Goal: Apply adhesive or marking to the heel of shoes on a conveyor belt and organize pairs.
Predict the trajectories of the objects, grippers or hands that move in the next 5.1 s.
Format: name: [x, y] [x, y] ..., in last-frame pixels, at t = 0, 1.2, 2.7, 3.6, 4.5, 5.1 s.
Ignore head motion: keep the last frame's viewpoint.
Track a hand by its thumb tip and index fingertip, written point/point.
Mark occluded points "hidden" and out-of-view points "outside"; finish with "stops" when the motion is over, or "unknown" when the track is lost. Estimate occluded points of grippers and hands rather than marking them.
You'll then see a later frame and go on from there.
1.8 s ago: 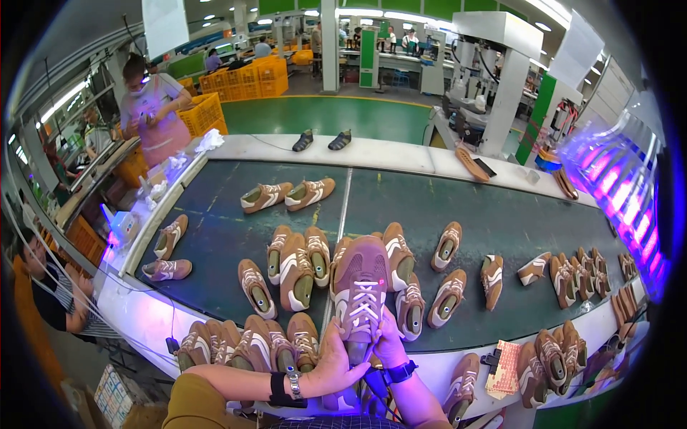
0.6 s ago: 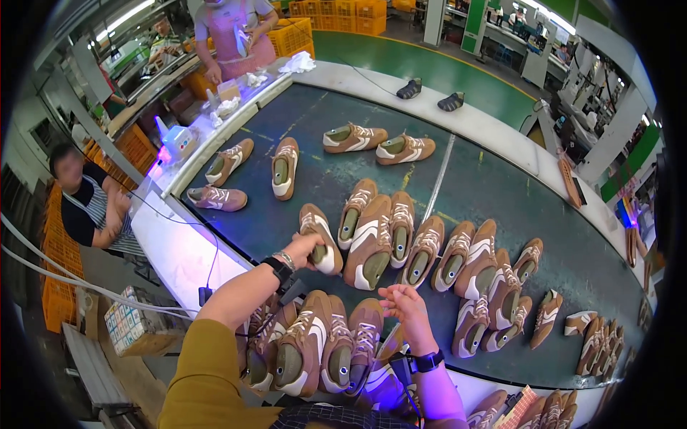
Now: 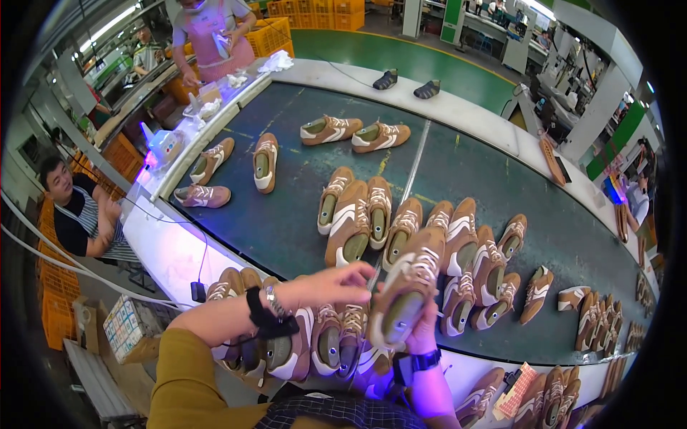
brown sneaker with white stripes: [408, 290] [444, 325] [439, 326] [502, 390] [457, 379] [462, 379]
brown sneaker with white stripes: [335, 199] [335, 199] [334, 204] [465, 370] [422, 375] [431, 380]
brown sneaker with white stripes: [349, 225] [397, 212] [297, 173] stops
left hand: [368, 298]/[369, 273] [398, 284]/[371, 223] [339, 219]/[324, 207] [455, 392]/[458, 361] [408, 401]/[399, 383] [370, 225]/[352, 207]
right hand: [432, 303]/[398, 279] [464, 322]/[438, 303] [457, 339]/[432, 323] [521, 399]/[492, 375] [469, 382]/[469, 381] [465, 384]/[477, 375]

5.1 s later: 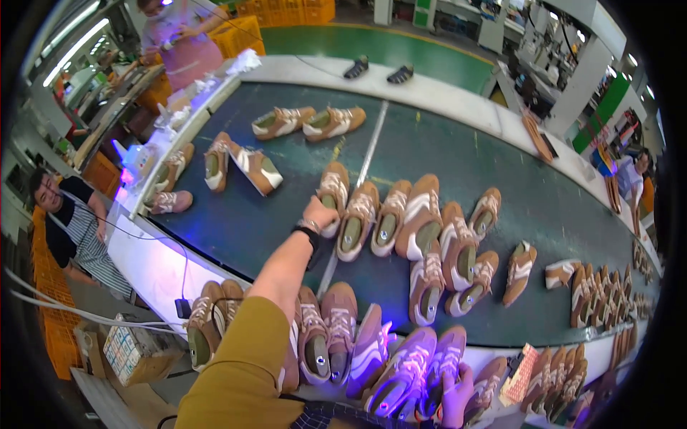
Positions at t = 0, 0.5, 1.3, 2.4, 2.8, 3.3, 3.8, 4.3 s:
brown sneaker with white stripes: [443, 368] [443, 387] stops
brown sneaker with white stripes: [331, 198] [385, 230] [500, 379] [477, 368] [469, 372] [459, 377] [473, 382] [478, 389]
brown sneaker with white stripes: [368, 349] [368, 349] [368, 349] [375, 332] [373, 354] [379, 377] [425, 391] [433, 391]
left hand: [333, 214]/[314, 198] [386, 256]/[376, 232] [376, 337]/[369, 328] [397, 334]/[387, 309] [374, 371]/[367, 330] [356, 372]/[380, 346] [425, 389]/[441, 353] [434, 381]/[447, 357]
right hand: [447, 372]/[461, 362] [472, 328]/[458, 304] [526, 371]/[488, 359] [505, 356]/[460, 350] [486, 369]/[452, 358] [474, 375]/[447, 359] [496, 376]/[461, 363] [495, 381]/[466, 366]

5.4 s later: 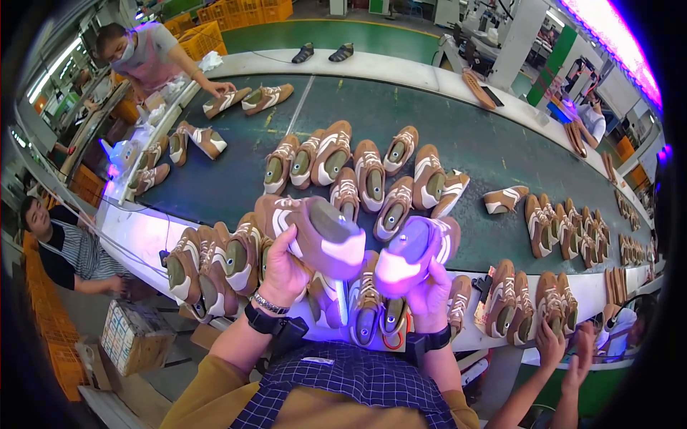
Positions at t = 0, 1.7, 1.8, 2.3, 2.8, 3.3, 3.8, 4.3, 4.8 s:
brown sneaker with white stripes: [416, 253] [321, 200] [318, 186] [287, 98] stops
brown sneaker with white stripes: [280, 164] [280, 164] [280, 164] [280, 164] [275, 163] [389, 223] [404, 248] [400, 257] [417, 274]
brown sneaker with white stripes: [311, 233] [249, 204] [244, 194] [219, 164] stops
brown sneaker with white stripes: [244, 254] [244, 254] [244, 254] [244, 254] [244, 254] [244, 254] [253, 253] [273, 242] [348, 279]
left hand: [294, 229]/[309, 216] [239, 194]/[261, 195] [232, 185]/[253, 186] [259, 166]/[254, 158] [275, 168]/[275, 163] [278, 171]/[276, 169] [273, 225]/[268, 227] [285, 236]/[288, 228] [316, 253]/[351, 262]
right hand: [432, 260]/[420, 242] [344, 190]/[320, 191] [336, 171]/[313, 173] [308, 159]/[303, 165] [320, 193]/[317, 195] [412, 218]/[375, 221] [430, 256]/[388, 245] [430, 256]/[382, 258] [435, 268]/[383, 286]

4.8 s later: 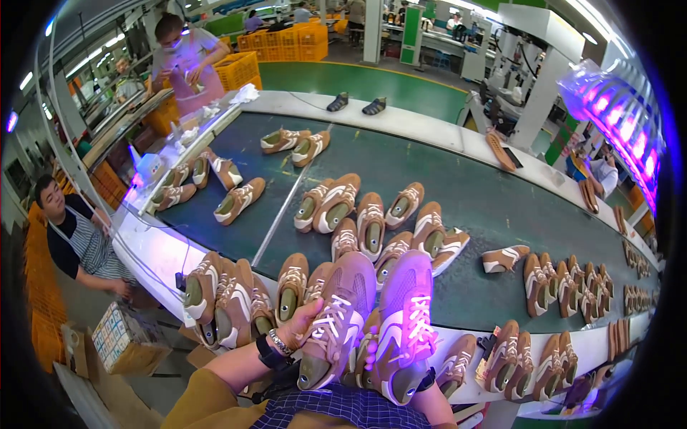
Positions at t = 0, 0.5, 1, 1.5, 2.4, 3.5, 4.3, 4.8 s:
brown sneaker with white stripes: [404, 325] [421, 336] [420, 335] [442, 302] [443, 313] [374, 161] stops
brown sneaker with white stripes: [312, 205] [312, 205] [312, 205] [312, 205] [312, 205] [312, 205] [304, 215] [310, 239]
brown sneaker with white stripes: [337, 203] [337, 203] [337, 203] [337, 203] [337, 203] [337, 203] [326, 203] [306, 169]
brown sneaker with white stripes: [336, 320] [358, 327] [358, 328] [354, 289] [350, 294] [273, 210] [266, 207] [266, 207]
left hand: [316, 295]/[346, 307] [334, 301]/[367, 314] [338, 301]/[365, 314] [331, 281]/[344, 269] [334, 287]/[343, 278] [285, 201]/[276, 194] [309, 239]/[296, 237] [320, 239]/[303, 234]
right hand: [421, 322]/[370, 331] [448, 337]/[388, 342] [455, 325]/[398, 326] [456, 308]/[442, 294] [450, 317]/[437, 306] [389, 186]/[383, 190] [335, 211]/[337, 211] [331, 170]/[329, 172]

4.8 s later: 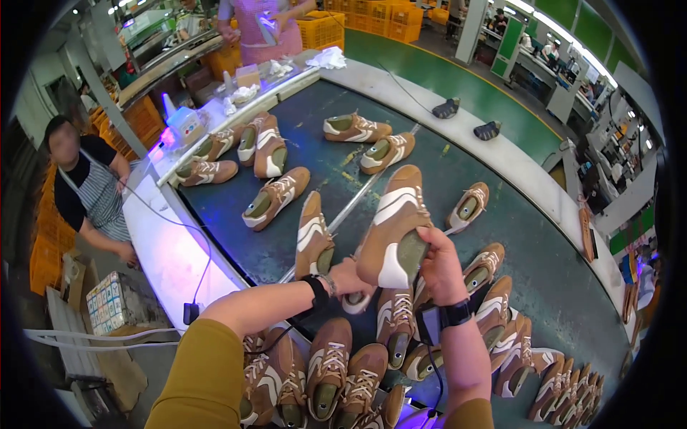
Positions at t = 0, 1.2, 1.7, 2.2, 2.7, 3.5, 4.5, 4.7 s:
brown sneaker with white stripes: [360, 287] [272, 195] stops
brown sneaker with white stripes: [395, 227] [371, 263] [489, 409] outside outside outside outside outside
brown sneaker with white stripes: [363, 384] [363, 384] [363, 384] [355, 399] outside outside [411, 418] [410, 416]
left hand: [371, 292]/[353, 270] [374, 266]/[376, 262] [413, 387]/[404, 351] [377, 391]/[371, 349] outside/[370, 418] outside outside/[418, 416] outside/[418, 415]
right hand: [426, 230]/[421, 227] [472, 349]/[459, 349] [508, 424]/[486, 397] outside/[470, 421] outside/[443, 423] outside outside outside

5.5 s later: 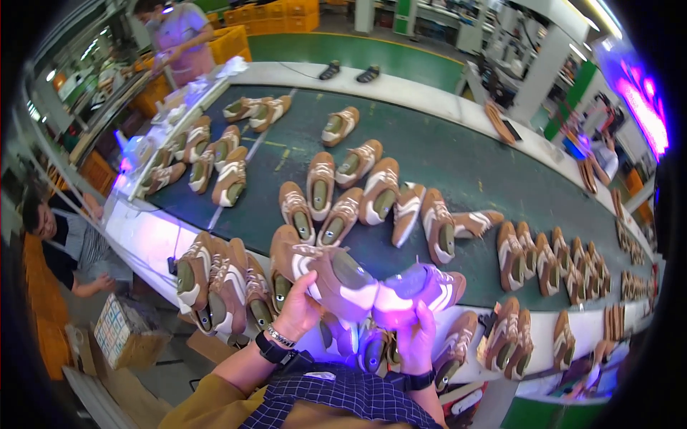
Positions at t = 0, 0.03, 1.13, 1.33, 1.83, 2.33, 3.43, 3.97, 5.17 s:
brown sneaker with white stripes: [416, 294] [415, 296] [387, 132] stops
brown sneaker with white stripes: [296, 212] [296, 212] [296, 212] [296, 212] [296, 212] [296, 212] [288, 216] [292, 197] [395, 299]
brown sneaker with white stripes: [320, 186] [320, 186] [320, 186] [317, 181] [332, 189] [357, 243] [250, 181] stops
brown sneaker with white stripes: [359, 163] [359, 163] [359, 163] [359, 163] [359, 163] [359, 163] [351, 158] [364, 162] [447, 315]
brown sneaker with white stripes: [325, 277] [326, 282] [289, 143] stops
brown sneaker with white stripes: [282, 270] [282, 270] [292, 277] [294, 293] [296, 284] stops
left hand: [312, 270]/[328, 266] [311, 271]/[328, 267] [309, 287]/[295, 251] [314, 303]/[300, 268] [307, 242]/[303, 228] [336, 253]/[350, 238] [306, 227]/[281, 225] [285, 211]/[287, 197] [357, 340]/[381, 281]
right hand: [422, 306]/[416, 291] [423, 307]/[414, 291] [305, 207]/[317, 201] [312, 197]/[329, 186] [339, 200]/[342, 194] [343, 299]/[376, 264] [342, 163]/[359, 159] [375, 167]/[368, 163] [461, 366]/[455, 317]

